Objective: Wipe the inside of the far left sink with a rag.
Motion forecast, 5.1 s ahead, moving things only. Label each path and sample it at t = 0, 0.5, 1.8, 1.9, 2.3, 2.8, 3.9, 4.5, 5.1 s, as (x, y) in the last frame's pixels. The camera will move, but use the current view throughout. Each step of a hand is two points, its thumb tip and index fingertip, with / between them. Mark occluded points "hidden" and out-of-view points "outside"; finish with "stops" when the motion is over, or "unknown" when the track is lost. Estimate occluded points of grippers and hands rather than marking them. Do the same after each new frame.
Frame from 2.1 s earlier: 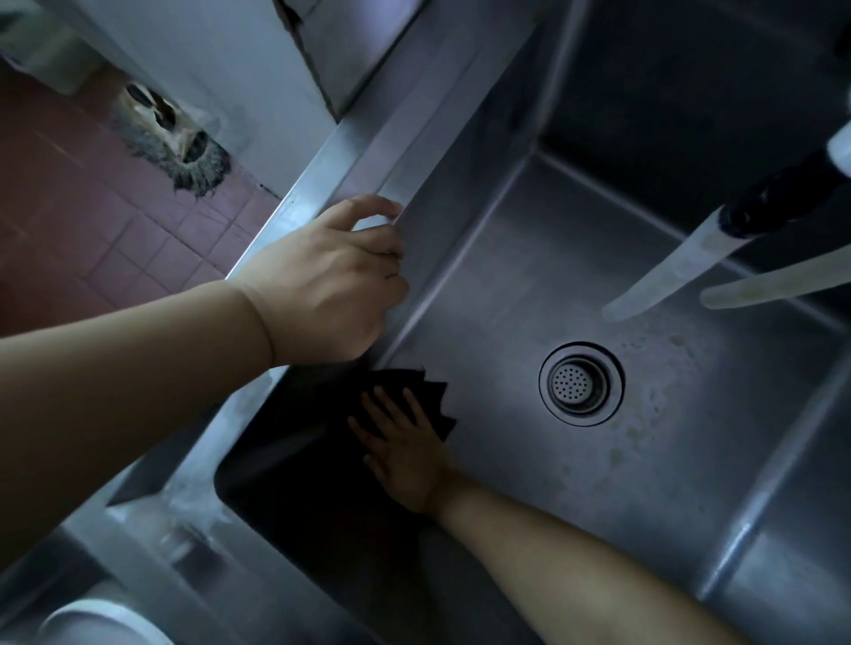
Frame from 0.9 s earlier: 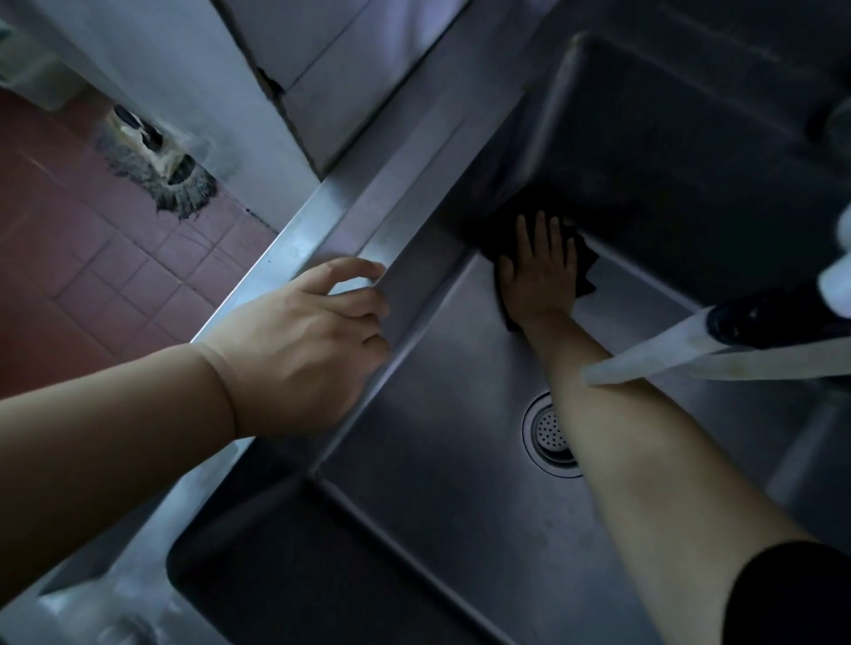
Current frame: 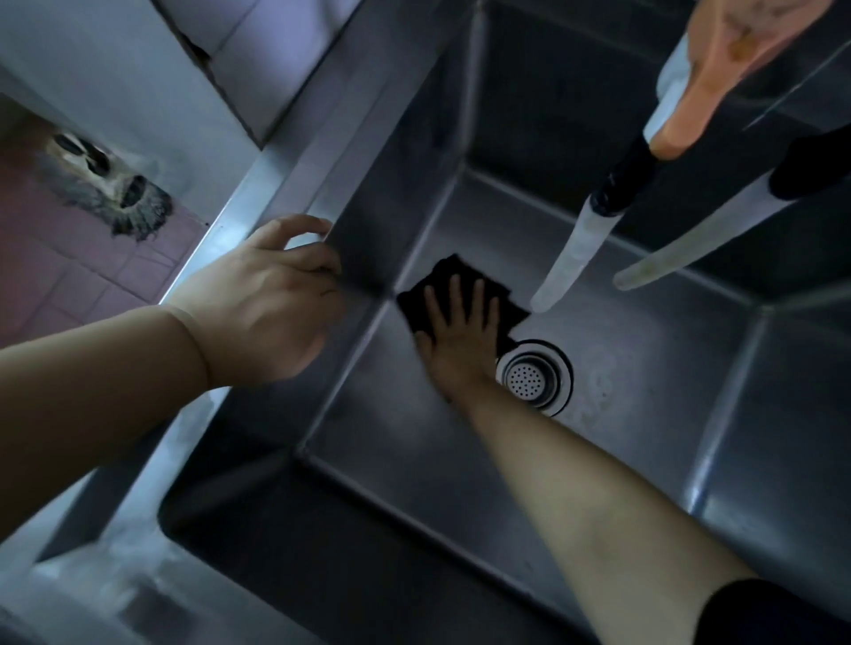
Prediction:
dark brown rag: (460, 303) (459, 383) (534, 485) (507, 452) (538, 344) (578, 420) (558, 414) stops
left hand: (322, 302)/(320, 311) (322, 304)/(316, 313) (379, 426)/(386, 419) (409, 436)/(425, 416) (433, 431)/(456, 373) (429, 417)/(422, 405) (473, 429)/(519, 362) stops
right hand: (418, 342)/(427, 302) (441, 427)/(431, 382) (493, 531)/(488, 467) (470, 492)/(467, 433) (510, 353)/(529, 309) (532, 410)/(565, 386) (512, 387)/(515, 388) (509, 385)/(516, 393) (510, 397)/(520, 378)

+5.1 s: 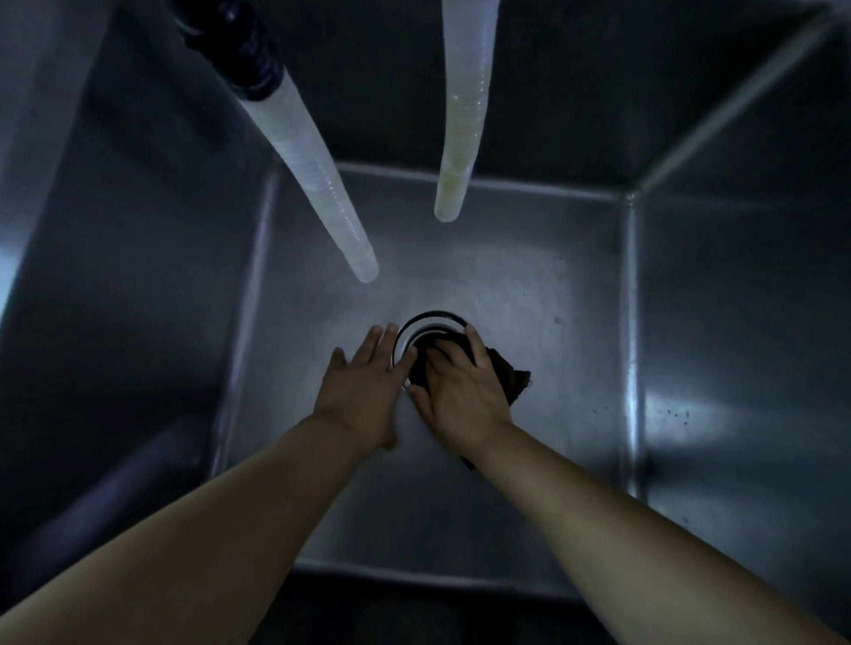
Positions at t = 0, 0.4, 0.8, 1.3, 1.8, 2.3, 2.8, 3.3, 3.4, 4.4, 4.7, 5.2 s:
dark brown rag: (472, 380) (475, 419) (523, 296) (368, 229) (548, 233) (550, 354) (577, 268) (591, 283) (593, 326) (318, 474) (364, 508) (504, 512)
left hand: (391, 436)/(412, 337) (396, 433)/(408, 329) (396, 433)/(404, 325) (392, 431)/(405, 323) (392, 432)/(404, 325) (389, 438)/(401, 330) (386, 426)/(402, 329) (395, 437)/(405, 329) (395, 440)/(406, 329) (272, 423)/(279, 349) (259, 469)/(266, 383) (175, 600)/(191, 492)
right hand: (413, 382)/(423, 356) (441, 466)/(429, 408) (481, 307)/(491, 259) (340, 251)/(330, 211) (510, 232)/(519, 186) (500, 381)/(511, 326) (535, 272)/(565, 227) (554, 291)/(581, 247) (552, 331)/(576, 285) (298, 525)/(272, 481) (366, 561)/(333, 524) (506, 509)/(476, 475)

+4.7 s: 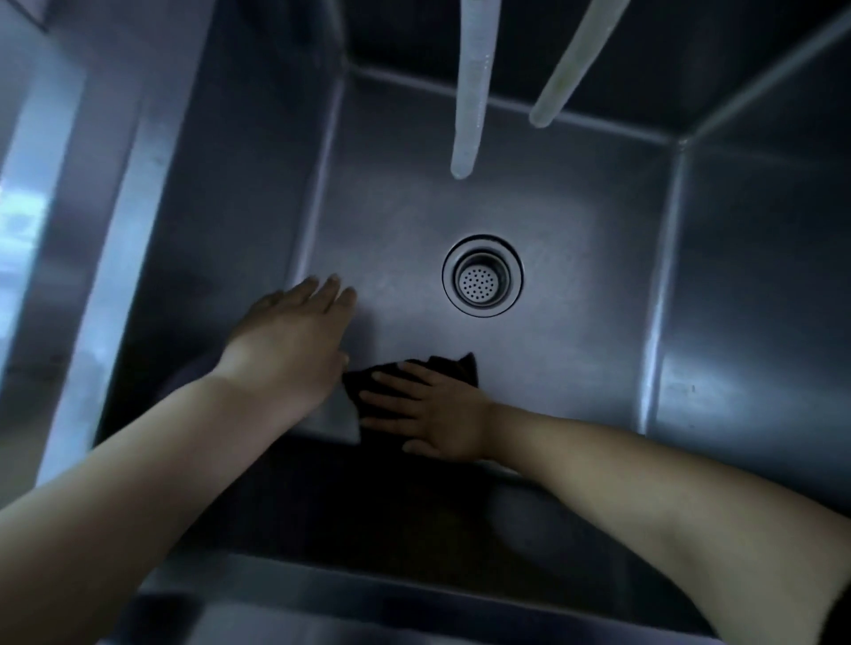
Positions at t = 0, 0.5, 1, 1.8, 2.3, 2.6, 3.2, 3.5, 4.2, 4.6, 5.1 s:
dark brown rag: (411, 399) (537, 408) (408, 483) (440, 523) (604, 552) (565, 456) (517, 346) (569, 348) (579, 381) (607, 228) (615, 248)
left hand: (347, 338)/(354, 268) (316, 404)/(320, 331) (298, 428)/(315, 415) (283, 445)/(269, 474) (279, 439)/(271, 477) (287, 449)/(296, 459) (503, 301)/(505, 316) (624, 406)/(591, 325) (590, 440)/(616, 420) (646, 266)/(663, 224) (644, 297)/(668, 259)
right hand: (412, 440)/(382, 411) (540, 405)/(515, 377) (404, 473)/(403, 473) (433, 528)/(421, 501) (615, 561)/(631, 580) (569, 450)/(564, 473) (591, 335)/(558, 312) (774, 216)/(733, 205) (839, 234)/(816, 224) (836, 236)/(818, 234) (835, 233)/(812, 230)

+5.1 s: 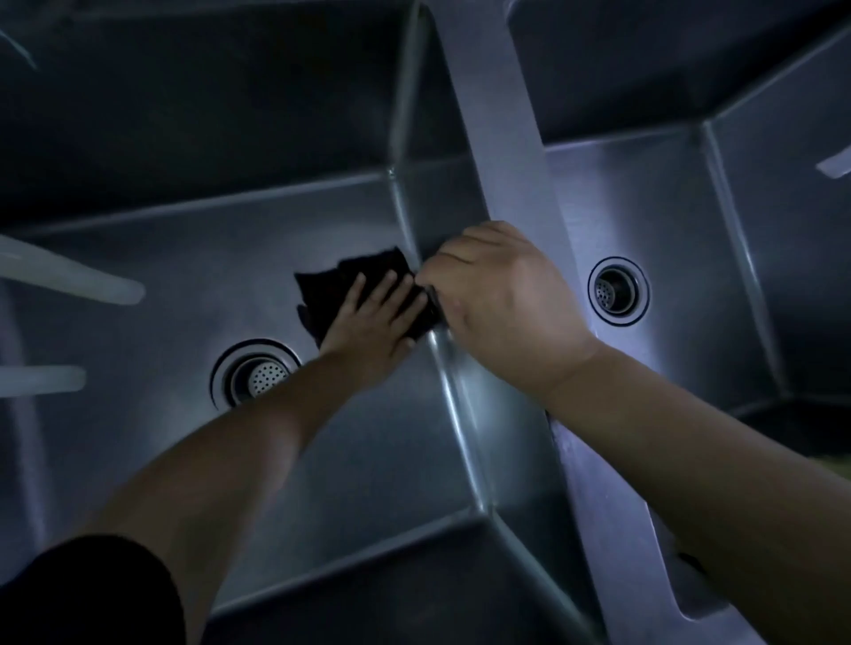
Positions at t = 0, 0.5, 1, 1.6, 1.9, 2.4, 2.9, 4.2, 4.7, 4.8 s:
dark brown rag: (366, 299) (386, 491) (320, 332) (163, 311) (153, 461) (306, 360) (192, 389) (150, 288) (72, 410) (63, 393)
left hand: (412, 333)/(419, 287) (389, 553)/(415, 518) (354, 368)/(357, 317) (217, 309)/(186, 268) (221, 465)/(199, 422) (347, 383)/(341, 337) (247, 395)/(205, 355) outside outside outside
right hand: (458, 283)/(439, 287) (472, 321)/(447, 317) (434, 358)/(417, 345) (427, 356)/(405, 355) (428, 359)/(403, 351) (420, 354)/(395, 348) (429, 357)/(405, 350) (90, 329)/(141, 260) (47, 472)/(21, 406) (34, 455)/(14, 388)

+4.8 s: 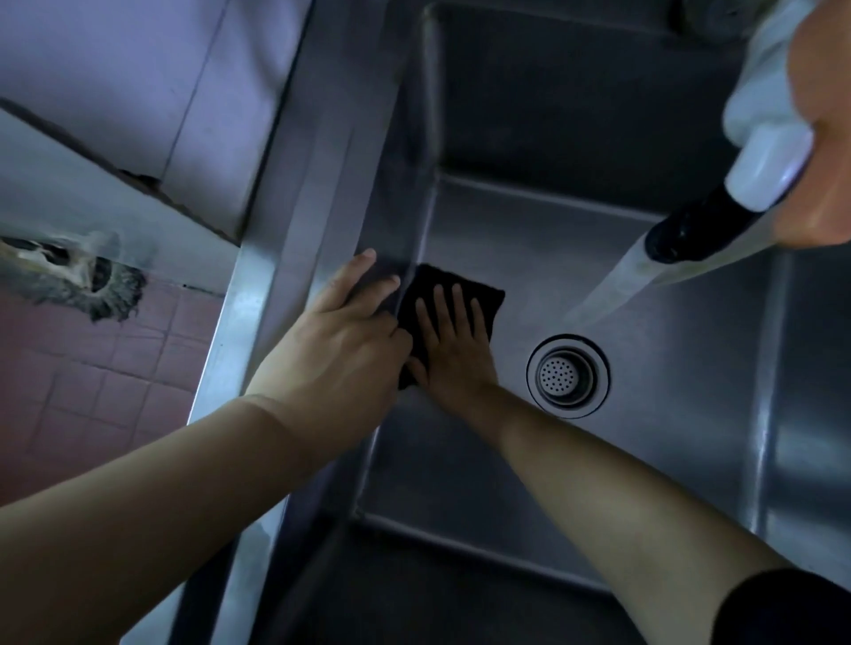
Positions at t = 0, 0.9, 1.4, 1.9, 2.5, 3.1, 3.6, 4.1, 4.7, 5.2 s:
dark brown rag: (448, 317) (524, 269) (419, 443) (532, 429) (413, 440) (555, 447) (652, 484) (682, 359) (613, 519) (689, 515)
left hand: (395, 348)/(384, 352) (384, 343)/(381, 351) (371, 347)/(369, 354) (374, 349)/(365, 356) (381, 359)/(365, 357) (370, 353)/(356, 352) (366, 352)/(356, 357) (379, 350)/(362, 361) (388, 375)/(371, 363) (564, 465)/(562, 440)
right hand: (410, 351)/(422, 297) (485, 298)/(508, 253) (420, 499)/(402, 443) (512, 467)/(514, 409) (400, 494)/(391, 436) (541, 487)/(541, 427) (604, 459)/(672, 463) (633, 376)/(681, 343) (593, 483)/(648, 525) (642, 485)/(689, 493)

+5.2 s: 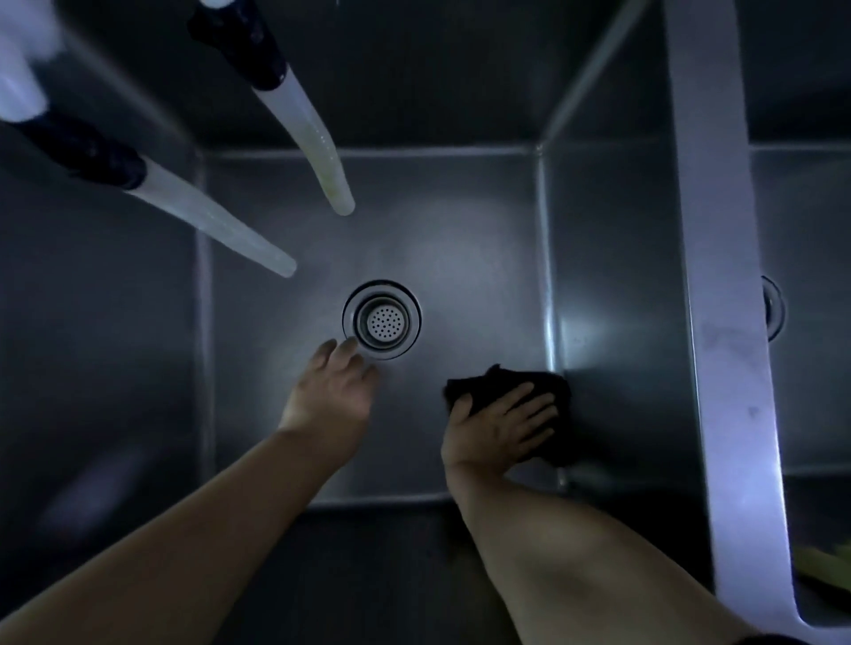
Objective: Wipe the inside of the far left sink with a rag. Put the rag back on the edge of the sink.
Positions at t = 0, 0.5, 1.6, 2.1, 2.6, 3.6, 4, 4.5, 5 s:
dark brown rag: (505, 410) (487, 201) (444, 461) hidden hidden hidden hidden outside outside
left hand: (357, 400)/(356, 378) (349, 430)/(357, 389) (316, 484)/(322, 423) unknown
right hand: (460, 396)/(509, 391) (443, 223)/(472, 173) (463, 453)/(423, 416) unknown

